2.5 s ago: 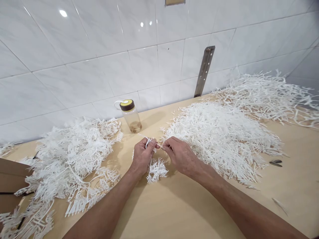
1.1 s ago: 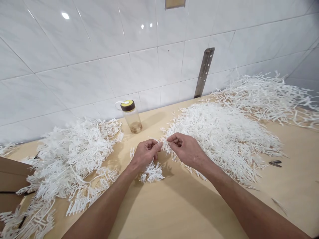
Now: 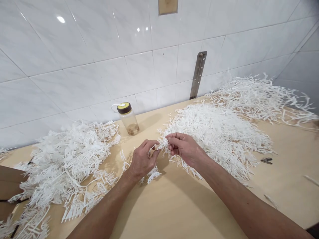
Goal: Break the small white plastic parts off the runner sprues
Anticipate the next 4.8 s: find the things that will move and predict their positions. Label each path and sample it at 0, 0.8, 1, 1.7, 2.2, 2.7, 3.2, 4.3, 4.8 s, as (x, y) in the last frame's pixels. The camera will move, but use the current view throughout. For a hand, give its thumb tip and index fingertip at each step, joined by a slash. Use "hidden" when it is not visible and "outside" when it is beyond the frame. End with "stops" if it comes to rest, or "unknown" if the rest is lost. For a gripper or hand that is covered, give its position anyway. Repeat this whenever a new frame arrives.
white branched plastic sprue: (151, 165) (150, 167) (150, 168) (147, 170) (142, 173) (143, 176) (145, 175) (148, 179) (148, 175)
left hand: (157, 151)/(160, 144) (157, 144)/(155, 147) (160, 147)/(158, 144) (155, 153)/(162, 153) (161, 152)/(159, 157) (168, 157)/(162, 162) (163, 151)/(155, 160) (165, 155)/(160, 161) (162, 147)/(158, 152)
right hand: (166, 140)/(167, 139) (164, 138)/(165, 145) (162, 144)/(163, 147) (164, 143)/(166, 148) (163, 146)/(165, 150) (167, 150)/(169, 155) (164, 148)/(167, 152) (173, 139)/(174, 144) (165, 144)/(163, 146)

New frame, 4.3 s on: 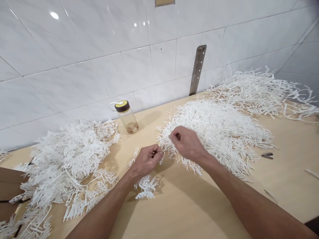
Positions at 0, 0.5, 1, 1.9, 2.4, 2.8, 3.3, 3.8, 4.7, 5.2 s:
white branched plastic sprue: (147, 177) (147, 173) (148, 173) (149, 173) (148, 173) stops
left hand: (164, 153)/(159, 158) (161, 145)/(157, 149) (162, 144)/(157, 150) (161, 144)/(156, 151) (159, 142)/(156, 149) (160, 143)/(157, 148) (159, 145)/(154, 151) (161, 144)/(156, 152) (154, 139)/(153, 148) (158, 142)/(155, 148)
right hand: (172, 137)/(173, 141) (164, 142)/(162, 143) (164, 145)/(164, 149) (182, 128)/(180, 131) (168, 138)/(164, 137) (161, 145)/(161, 148) (161, 148)/(163, 153) (160, 150)/(165, 156) (160, 146)/(159, 149) (156, 150)/(161, 155)

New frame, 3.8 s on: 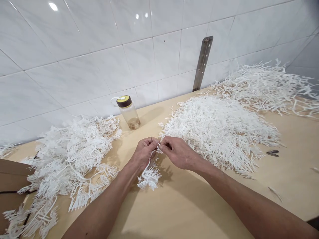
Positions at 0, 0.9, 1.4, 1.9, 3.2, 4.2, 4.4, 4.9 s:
left hand: (163, 140)/(158, 147) (157, 135)/(155, 144) (161, 137)/(157, 144) (163, 141)/(159, 147) (164, 141)/(157, 146) (160, 136)/(157, 142) (160, 136)/(156, 142) (155, 136)/(149, 142)
right hand: (163, 146)/(167, 151) (162, 142)/(161, 145) (158, 146)/(163, 151) (163, 141)/(163, 146) (165, 143)/(167, 148) (161, 143)/(160, 143) (161, 142)/(163, 146) (159, 155)/(160, 160)

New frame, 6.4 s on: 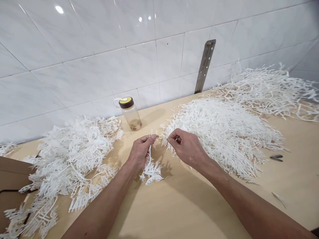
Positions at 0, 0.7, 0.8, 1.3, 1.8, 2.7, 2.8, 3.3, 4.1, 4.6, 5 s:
white branched plastic sprue: (151, 163) (151, 163) (151, 164) (153, 158) (154, 156) (156, 152) (156, 152) (159, 146) (156, 145) (159, 150) (165, 160)
left hand: (158, 135)/(154, 143) (155, 134)/(158, 140) (156, 135)/(158, 140) (152, 131)/(154, 133) (154, 133)/(154, 132) (155, 140)/(153, 148) (153, 140)/(154, 147) (158, 142)/(160, 148) (147, 130)/(149, 133) (145, 135)/(141, 153) (168, 146)/(165, 157)
right hand: (171, 140)/(171, 143) (163, 146)/(163, 151) (164, 146)/(164, 150) (159, 146)/(162, 149) (160, 158)/(160, 161) (164, 145)/(160, 145) (164, 147)/(161, 150) (174, 127)/(186, 141) (171, 149)/(174, 147) (171, 154)/(171, 152) (174, 147)/(174, 148)

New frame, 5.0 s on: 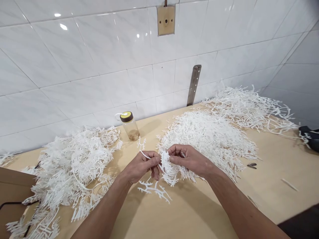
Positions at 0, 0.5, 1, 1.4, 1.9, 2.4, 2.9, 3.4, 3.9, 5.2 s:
white branched plastic sprue: (160, 170) (157, 164) (156, 165) (153, 161) (150, 159) (153, 160) (157, 161) (158, 159) (157, 163) (156, 158)
left hand: (163, 158)/(161, 167) (149, 159)/(151, 147) (160, 153)/(154, 153) (154, 147)/(147, 145) (148, 143)/(142, 144) (157, 149)/(150, 148) (165, 156)/(160, 160) (159, 153)/(155, 159) (161, 153)/(157, 165) (158, 151)/(154, 160)
right hand: (168, 158)/(169, 158) (171, 172)/(176, 174) (167, 169)/(169, 169) (159, 174)/(165, 178) (165, 162)/(168, 169) (164, 159)/(167, 162) (168, 155)/(169, 157) (167, 157)/(166, 155) (166, 154)/(166, 152) (164, 158)/(167, 156)

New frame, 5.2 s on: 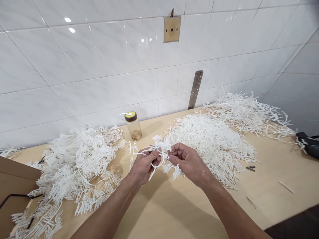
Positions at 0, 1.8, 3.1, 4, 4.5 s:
white branched plastic sprue: (159, 156) (156, 161) (151, 163) (156, 166) (154, 166)
left hand: (162, 149)/(157, 158) (165, 151)/(162, 155) (157, 156)/(154, 162) (164, 159)/(158, 167) unknown
right hand: (167, 156)/(170, 154) (167, 155)/(169, 159) (160, 158)/(161, 160) (165, 157)/(162, 161) (163, 158)/(159, 161)

